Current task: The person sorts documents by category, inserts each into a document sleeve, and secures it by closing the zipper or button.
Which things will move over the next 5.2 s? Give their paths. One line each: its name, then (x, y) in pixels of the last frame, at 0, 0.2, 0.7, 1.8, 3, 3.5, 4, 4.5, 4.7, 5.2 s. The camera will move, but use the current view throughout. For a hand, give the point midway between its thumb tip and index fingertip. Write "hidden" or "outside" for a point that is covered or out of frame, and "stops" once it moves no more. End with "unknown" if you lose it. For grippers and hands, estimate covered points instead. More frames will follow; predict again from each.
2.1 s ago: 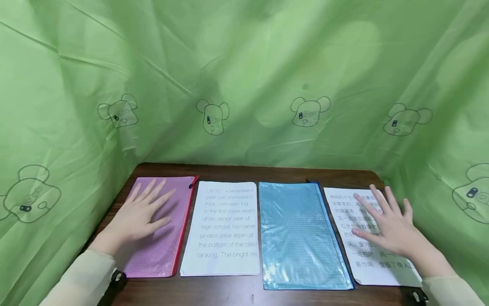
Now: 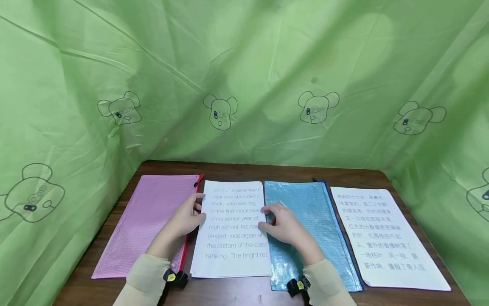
pink mesh zipper sleeve: (150, 223) (150, 223) (150, 223) (150, 223) (159, 211) (159, 211) (159, 211) (170, 213) (172, 215) (176, 216)
papers with English text: (231, 226) (231, 224) (231, 212) (244, 207) (248, 212) (248, 213) (247, 213) (248, 214) (250, 216) (253, 226)
left hand: (202, 206) (203, 206) (200, 196) (202, 194) (196, 210) (191, 212) (192, 204) (199, 202) (202, 204) (205, 205)
right hand: (259, 219) (259, 218) (257, 206) (267, 200) (271, 206) (271, 205) (270, 206) (273, 203) (272, 203) (273, 208)

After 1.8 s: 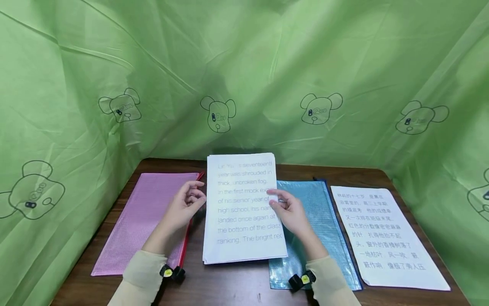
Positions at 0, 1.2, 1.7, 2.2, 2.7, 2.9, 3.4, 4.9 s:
pink mesh zipper sleeve: (149, 220) (158, 209) (159, 209) (159, 209) (169, 211) (171, 213) (175, 214) (180, 214)
papers with English text: (244, 206) (248, 211) (247, 211) (247, 212) (248, 212) (249, 214) (252, 224) (248, 209)
left hand: (202, 193) (195, 208) (191, 210) (191, 203) (199, 201) (202, 202) (204, 204) (208, 205)
right hand: (267, 199) (271, 204) (271, 204) (270, 204) (272, 202) (272, 202) (273, 207) (271, 197)

